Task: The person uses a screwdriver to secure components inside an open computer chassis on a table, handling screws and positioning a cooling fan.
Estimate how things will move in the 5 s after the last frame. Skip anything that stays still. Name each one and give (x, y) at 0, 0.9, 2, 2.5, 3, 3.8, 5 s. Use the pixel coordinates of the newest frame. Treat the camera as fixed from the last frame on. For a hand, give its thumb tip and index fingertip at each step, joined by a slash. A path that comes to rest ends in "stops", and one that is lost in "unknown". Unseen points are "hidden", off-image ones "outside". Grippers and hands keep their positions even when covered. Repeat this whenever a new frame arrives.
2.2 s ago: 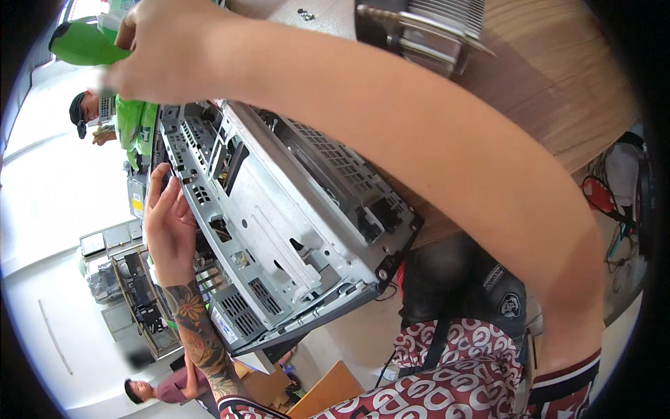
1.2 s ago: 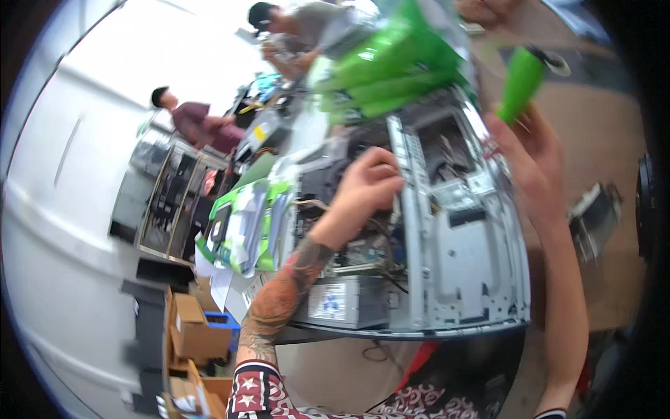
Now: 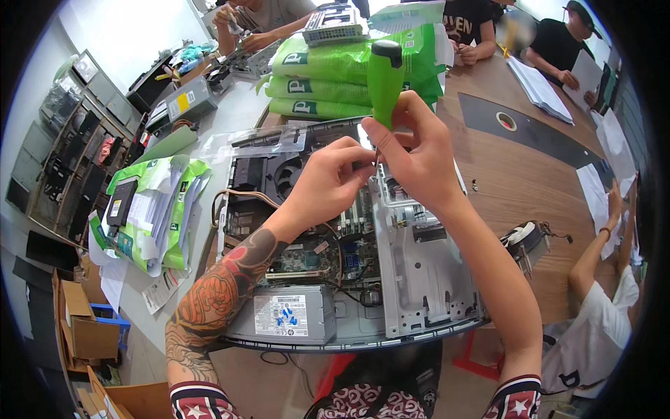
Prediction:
green-handled screwdriver: (383, 105) (388, 112) (384, 108) (391, 111) (374, 117) (379, 118) (377, 123)
left hand: (370, 173)/(377, 162) (369, 182)/(373, 175) (363, 179)/(364, 157) (409, 83)/(412, 59) (408, 100)/(378, 61) (383, 90)/(396, 54) (400, 106)/(380, 45)
right hand: (368, 122)/(379, 116) (378, 133)/(371, 123) (361, 128)/(363, 138) (367, 127)/(368, 144) (353, 164)/(367, 156) (373, 167)/(378, 164) (370, 170)/(379, 168)

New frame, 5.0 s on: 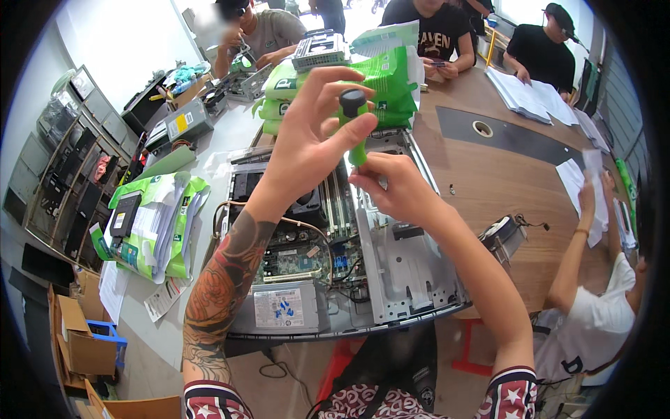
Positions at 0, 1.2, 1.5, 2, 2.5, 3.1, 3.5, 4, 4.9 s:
green-handled screwdriver: (356, 138) (354, 134) (332, 138) (351, 135) (355, 137) (354, 139) (350, 137) (357, 140) (355, 140)
left hand: (372, 123)/(356, 73) (356, 119)/(367, 84) (355, 131)/(331, 90) (360, 137)/(349, 80) (362, 125)/(367, 90) (365, 131)/(361, 96) (361, 123)/(363, 93) (376, 132)/(360, 100) (365, 129)/(363, 99)
right hand: (353, 179)/(361, 177) (350, 181)/(358, 178) (340, 184)/(344, 178) (349, 183)/(354, 181) (353, 183)/(363, 185) (351, 186)/(360, 187) stops

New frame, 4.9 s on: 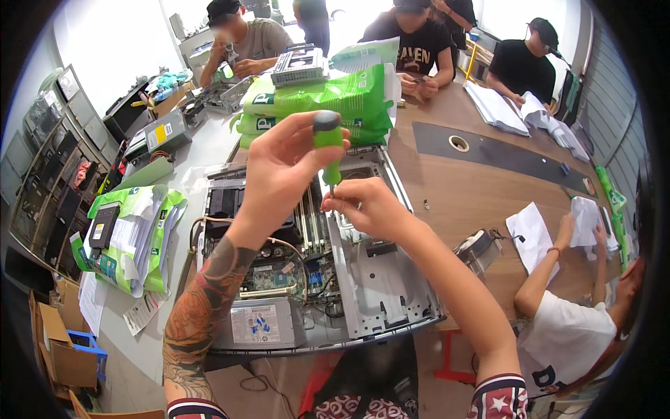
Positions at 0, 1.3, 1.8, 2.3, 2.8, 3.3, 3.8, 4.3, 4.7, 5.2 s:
green-handled screwdriver: (330, 159) (335, 154) (342, 156) (336, 158) (345, 160) (340, 160) (342, 156) (332, 155) (332, 154) (336, 151)
left hand: (339, 150)/(339, 119) (342, 151)/(340, 118) (353, 150)/(345, 114) (350, 155)/(343, 126) (334, 136)/(352, 111) (338, 141)/(353, 108) (337, 136)/(352, 108) (333, 129)/(350, 98) (338, 136)/(346, 108) (340, 145)/(338, 113)
right hand: (328, 205)/(331, 206) (329, 208)/(325, 209) (329, 211)/(327, 210) (327, 199)/(323, 202) (329, 198)/(325, 201) (324, 201)/(324, 204) (327, 196)/(326, 199) (328, 190)/(323, 189) (330, 189)/(325, 191) (330, 186)/(328, 194)

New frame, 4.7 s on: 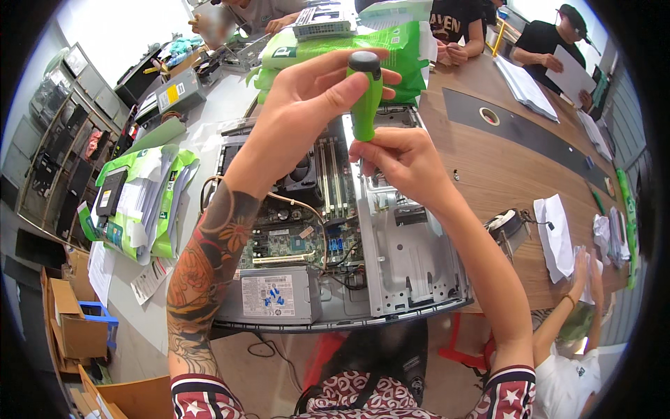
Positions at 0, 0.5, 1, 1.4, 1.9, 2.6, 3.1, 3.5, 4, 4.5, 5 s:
green-handled screwdriver: (364, 109) (368, 106) (379, 111) (377, 111) (521, 138) (507, 320) (496, 262) (540, 205) (493, 346) (471, 336) (502, 263)
open computer chassis: (339, 218) (339, 218) (339, 218) (339, 218) (339, 218) (339, 218) (334, 216) (361, 231) (361, 236) (369, 239) (351, 249)
CPU cooling fan with heatsink: (508, 229) (508, 229) (508, 229) (508, 229) (508, 229) (508, 229) (507, 219) (519, 195) stops
clear plastic packaging: (225, 130) (225, 130) (225, 130) (225, 130) (225, 130) (225, 130) (225, 130) (225, 130) (225, 130) (263, 160) (221, 241)
left hand: (377, 86)/(384, 58) (376, 97)/(373, 64) (379, 96)/(388, 67) (380, 96)/(392, 72) (313, 164)/(331, 148) (242, 338)/(226, 285) (221, 322)/(237, 303) (303, 357)/(325, 347) (222, 228)/(215, 198) (260, 185)/(240, 171) (226, 267)/(205, 252)
right hand: (358, 149)/(353, 151) (359, 145)/(355, 154) (361, 149)/(359, 156) (359, 155)/(357, 159) (468, 150)/(459, 145) (498, 284)/(497, 275) (495, 233)/(496, 225) (528, 187)/(528, 176) (491, 304)/(493, 288) (454, 295)/(453, 288) (470, 234)/(461, 233)

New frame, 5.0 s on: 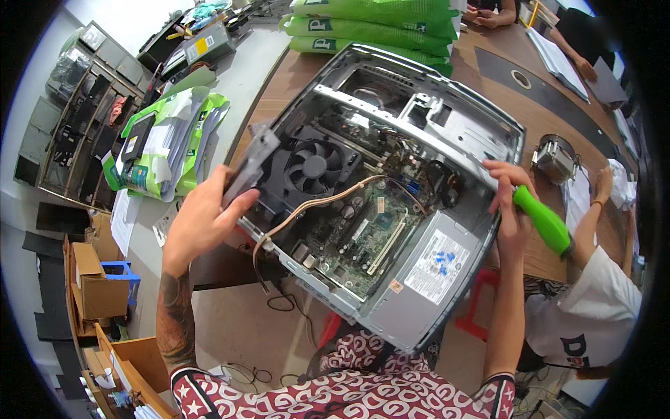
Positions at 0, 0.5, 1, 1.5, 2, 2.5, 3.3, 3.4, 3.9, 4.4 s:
green-handled screwdriver: (534, 212) (564, 150) (540, 324) (584, 200) (441, 120) (434, 129) (425, 135) (424, 134) (423, 128) (425, 133)
open computer chassis: (382, 189) (403, 170) (401, 178) stops
clear plastic packaging: (249, 166) (242, 228) (255, 118) (266, 123) stops
left hand: (252, 195)/(232, 183) (242, 219)/(252, 198) (257, 136)/(230, 118) (264, 133)/(244, 102) (452, 94)/(464, 68) (443, 109)/(449, 93) (438, 152)/(431, 114) (434, 153)/(431, 112) (442, 133)/(442, 107) (436, 151)/(434, 110)
right hand: (503, 178)/(494, 175) (540, 127)/(529, 121) (538, 286)/(539, 269) (527, 189)/(532, 177) (421, 159)/(423, 151) (413, 161)/(413, 135) (417, 162)/(416, 152) (416, 163)/(413, 154) (406, 158)/(414, 145) (415, 158)/(421, 150)

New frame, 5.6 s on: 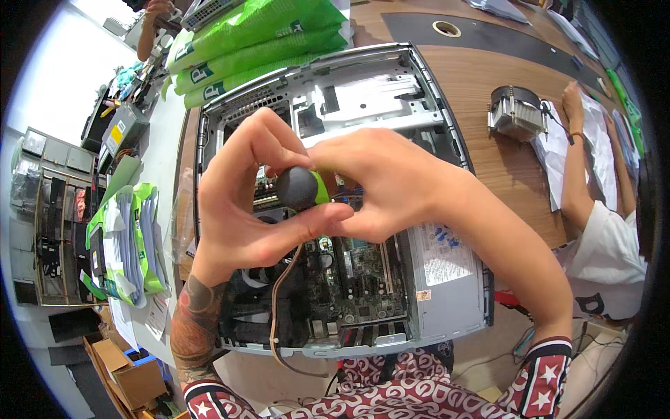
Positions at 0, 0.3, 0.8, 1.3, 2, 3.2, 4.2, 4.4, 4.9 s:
green-handled screwdriver: (308, 192) (307, 183) (307, 180) (312, 174) (312, 164) (337, 143) (369, 106) (501, 64) (465, 87)
left hand: (332, 221)/(299, 164) (303, 216)/(299, 133) (315, 215)/(301, 139) (306, 199)/(305, 129) (335, 201)/(293, 117) (342, 196)/(318, 153) (284, 178)/(279, 168) (332, 224)/(329, 219) (316, 217)/(312, 212)
right hand: (324, 221)/(322, 188) (319, 222)/(330, 181) (322, 213)/(321, 180) (323, 214)/(320, 181) (319, 213)/(316, 179) (347, 204)/(321, 167) (366, 130)/(354, 104) (507, 49)/(486, 50) (457, 75)/(452, 80)

